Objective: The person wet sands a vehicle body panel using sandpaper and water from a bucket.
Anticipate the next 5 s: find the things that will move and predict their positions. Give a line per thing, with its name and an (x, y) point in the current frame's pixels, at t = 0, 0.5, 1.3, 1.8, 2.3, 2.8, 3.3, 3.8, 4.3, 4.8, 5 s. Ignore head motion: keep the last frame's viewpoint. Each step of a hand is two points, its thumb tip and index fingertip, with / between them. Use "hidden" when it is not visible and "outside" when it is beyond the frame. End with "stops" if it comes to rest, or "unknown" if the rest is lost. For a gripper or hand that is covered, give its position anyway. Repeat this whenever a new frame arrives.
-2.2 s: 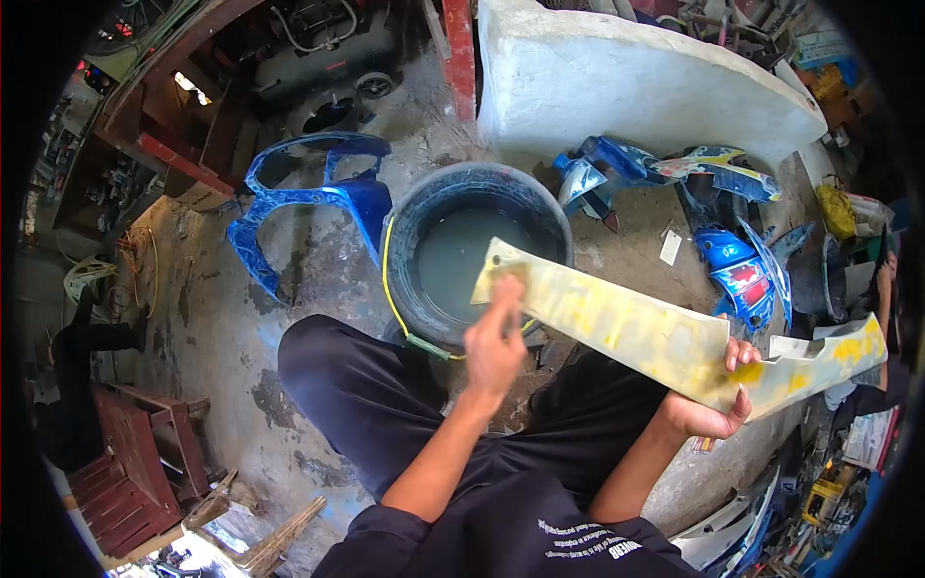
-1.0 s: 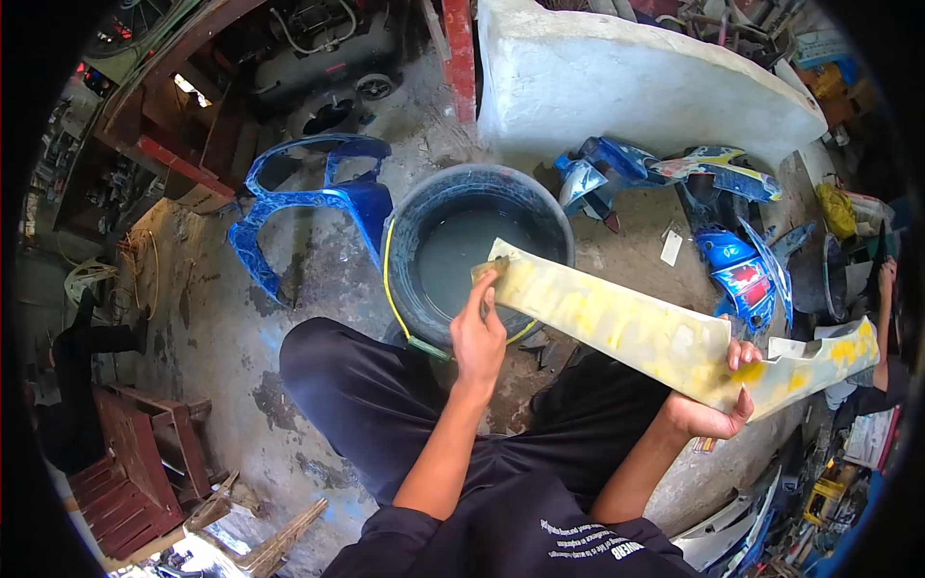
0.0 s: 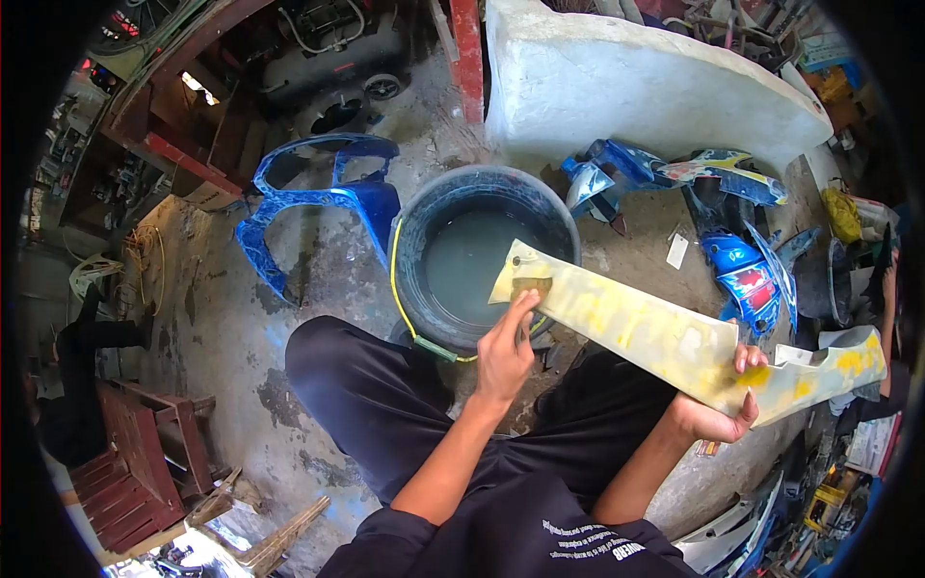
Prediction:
yellow and white body panel: (698, 357) (697, 355) (696, 355) (697, 352) (699, 355) (695, 351) (690, 333) (689, 339) (681, 353) (682, 362) (682, 363)
small piece of sandpaper: (530, 288) (507, 277) (486, 275) (508, 282) (509, 282) (488, 271) (549, 275) (471, 228) (541, 265) (481, 259) (507, 269)
left hand: (521, 309)/(525, 290) (509, 303)/(511, 287) (489, 298)/(490, 281) (504, 307)/(507, 288) (512, 310)/(514, 290) (498, 297)/(498, 277) (573, 321)/(571, 289) (495, 265)/(485, 236) (561, 311)/(556, 272) (506, 315)/(499, 261) (519, 334)/(518, 275)
right hand: (750, 398)/(762, 361) (747, 397)/(758, 360) (747, 398)/(759, 361) (749, 398)/(762, 361) (750, 401)/(764, 363) (747, 398)/(760, 360) (752, 379)/(755, 354) (757, 375)/(752, 352) (749, 379)/(742, 361) (745, 384)/(740, 369) (746, 384)/(741, 370)

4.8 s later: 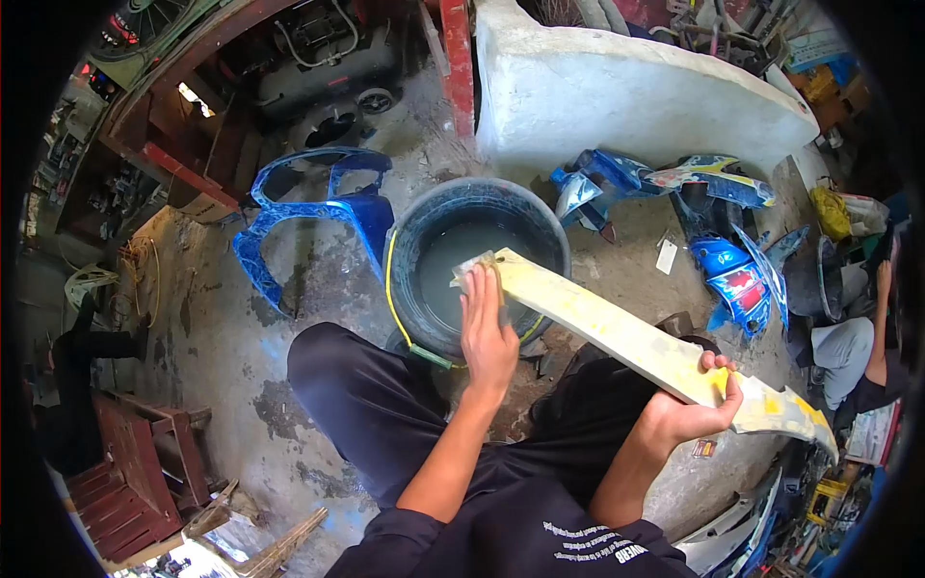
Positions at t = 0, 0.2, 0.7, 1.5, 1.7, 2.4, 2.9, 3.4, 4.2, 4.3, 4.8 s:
yellow and white body panel: (671, 360) (671, 361) (669, 365) (662, 366) (663, 363) (667, 369) (649, 352) (636, 335) (641, 339) (639, 339) (627, 320)
small piece of sandpaper: (474, 267) (499, 277) (521, 285) (467, 276) (471, 300) (520, 282) (472, 272) (458, 273) (542, 294) (499, 304) (525, 287)
left hand: (499, 321)/(491, 269) (512, 340)/(509, 282) (526, 345)/(532, 289) (488, 311)/(473, 279) (473, 310)/(471, 287) (527, 346)/(529, 287) (460, 268)/(459, 258) (461, 277)/(450, 276) (528, 335)/(557, 294) (495, 333)/(504, 297) (517, 311)/(532, 283)
right hand: (734, 378)/(728, 364) (735, 377)/(730, 364) (726, 377)/(724, 367) (726, 378)/(722, 366) (727, 380)/(724, 368) (731, 386)/(725, 372) (657, 345)/(670, 329) (635, 335)/(660, 316) (639, 345)/(673, 316) (641, 346)/(675, 317) (632, 328)/(659, 300)

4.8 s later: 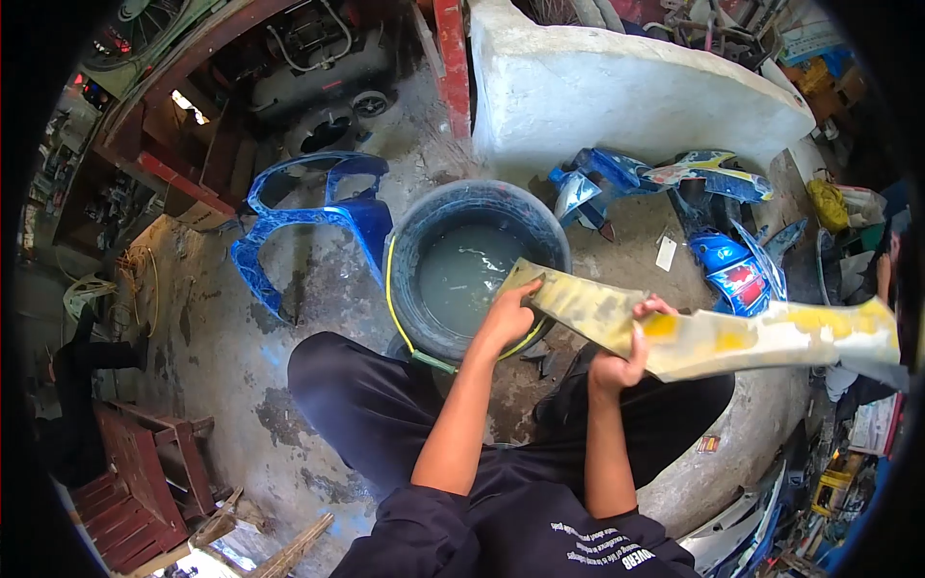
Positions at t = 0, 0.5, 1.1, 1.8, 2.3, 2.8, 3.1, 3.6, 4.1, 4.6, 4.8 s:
yellow and white body panel: (630, 321) (569, 287) (595, 307) (648, 321) (662, 328) (679, 348) (679, 345) (686, 347) (697, 346) (686, 349) (683, 348)
small piece of sandpaper: (526, 289) (503, 281) (526, 290) (483, 294) (502, 293) (545, 315) (516, 303) (503, 304) (520, 281) (516, 288) (512, 293)
left hand: (518, 314)/(533, 285) (502, 306)/(507, 271) (532, 293)/(530, 281) (489, 289)/(483, 285) (515, 305)/(508, 291) (544, 334)/(543, 317) (521, 322)/(521, 306) (514, 326)/(507, 307) (527, 314)/(524, 288) (536, 312)/(530, 291) (527, 311)/(522, 294)
right hand: (636, 329)/(662, 301) (552, 288)/(557, 265) (599, 307)/(615, 275) (688, 338)/(702, 299) (708, 351)/(722, 305) (730, 374)/(745, 328) (749, 373)/(752, 326) (741, 369)/(750, 333) (749, 385)/(760, 342) (740, 388)/(755, 343) (734, 392)/(751, 341)

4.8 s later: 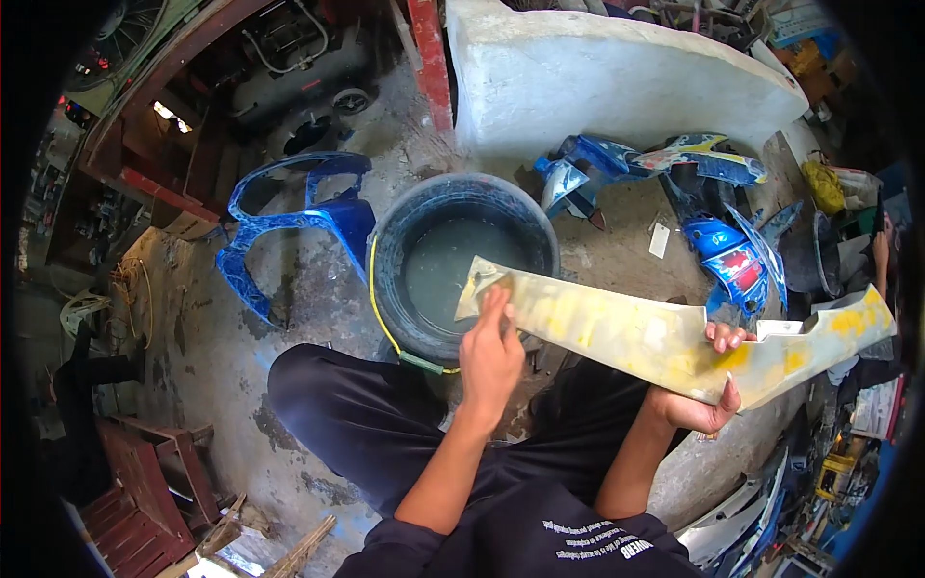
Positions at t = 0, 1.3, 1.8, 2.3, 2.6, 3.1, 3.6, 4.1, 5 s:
yellow and white body panel: (676, 345) (662, 344) (663, 341) (667, 342) (667, 344) (647, 350) (643, 354) (656, 348) (659, 348)
small piece of sandpaper: (496, 292) (553, 312) (559, 324) (562, 318) (567, 318) (535, 295) (544, 293) (513, 293) (520, 302)
left hand: (512, 310)/(506, 292) (542, 367)/(567, 319) (541, 376)/(571, 332) (550, 362)/(569, 326) (552, 365)/(581, 329) (531, 341)/(543, 294) (545, 328)/(549, 298) (519, 316)/(519, 298) (528, 334)/(531, 307)
right hand: (731, 392)/(750, 337) (705, 381)/(730, 326) (714, 376)/(736, 319) (714, 373)/(738, 316) (718, 373)/(738, 315) (690, 391)/(721, 327) (682, 400)/(720, 329) (701, 391)/(730, 327) (706, 386)/(733, 330)

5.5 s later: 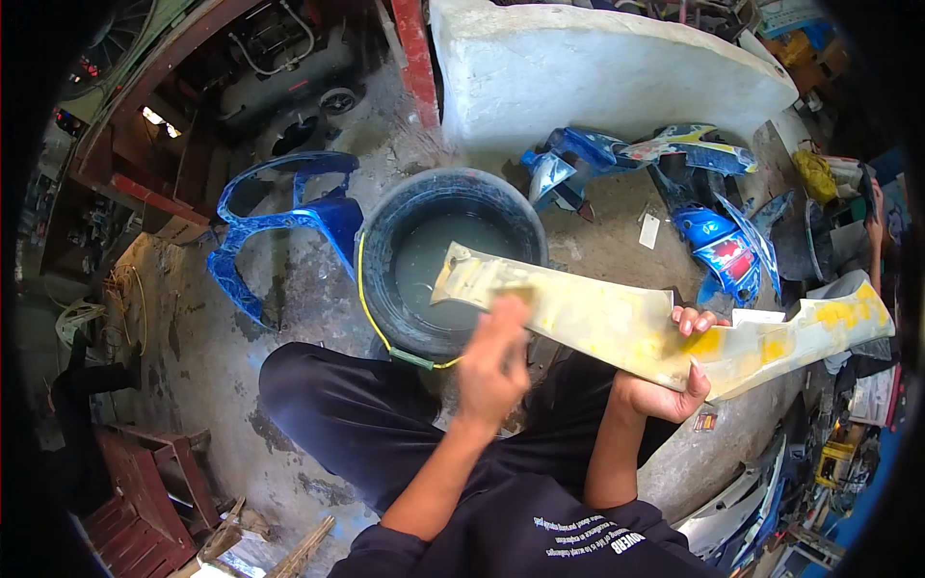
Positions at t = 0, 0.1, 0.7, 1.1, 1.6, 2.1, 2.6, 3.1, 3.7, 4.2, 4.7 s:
small piece of sandpaper: (513, 298) (467, 278) (492, 288) (464, 275) (513, 289) (498, 290) (471, 277) (491, 279) (454, 270) (446, 252) (410, 247)
left hand: (517, 334)/(522, 308) (484, 314)/(482, 293) (500, 320)/(498, 295) (477, 304)/(465, 284) (524, 329)/(513, 292) (515, 337)/(503, 295) (491, 326)/(473, 284) (505, 330)/(501, 283) (477, 312)/(462, 272) (467, 294)/(447, 255) (442, 279)/(420, 243)
right hand: (696, 371)/(723, 317) (697, 373)/(724, 318) (703, 376)/(728, 319) (699, 374)/(717, 326) (712, 381)/(728, 336) (709, 369)/(717, 339) (710, 358)/(717, 338) (713, 357)/(715, 338) (712, 359)/(718, 339) (720, 356)/(719, 336) (723, 362)/(722, 338)

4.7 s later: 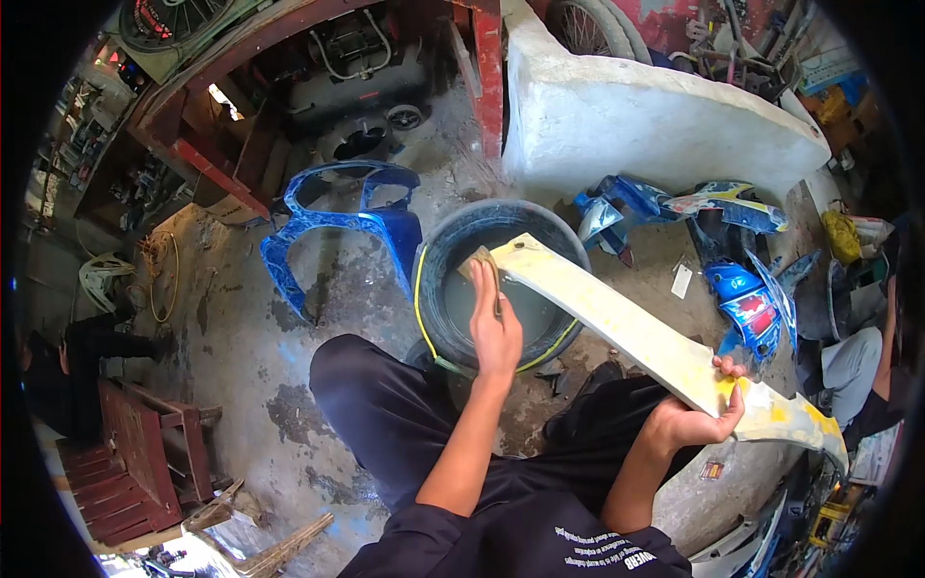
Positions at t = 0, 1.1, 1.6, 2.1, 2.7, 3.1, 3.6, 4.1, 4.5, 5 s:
small piece of sandpaper: (478, 264) (487, 272) (506, 278) (543, 292) (540, 290) (483, 277) (561, 299) (530, 285) (563, 306) (548, 304)
left hand: (503, 297)/(488, 263) (511, 306)/(496, 266) (521, 314)/(515, 278) (551, 332)/(552, 294) (547, 331)/(547, 292) (505, 307)/(489, 272) (567, 348)/(571, 304) (547, 334)/(539, 287) (571, 359)/(570, 311) (567, 365)/(554, 307)
right hand: (738, 394)/(740, 373) (742, 395)/(741, 375) (743, 389)/(742, 370) (739, 388)/(738, 369) (737, 390)/(739, 372) (738, 391)/(738, 373) (734, 386)/(733, 368) (727, 383)/(722, 362) (726, 380)/(719, 363) (720, 381)/(718, 362)

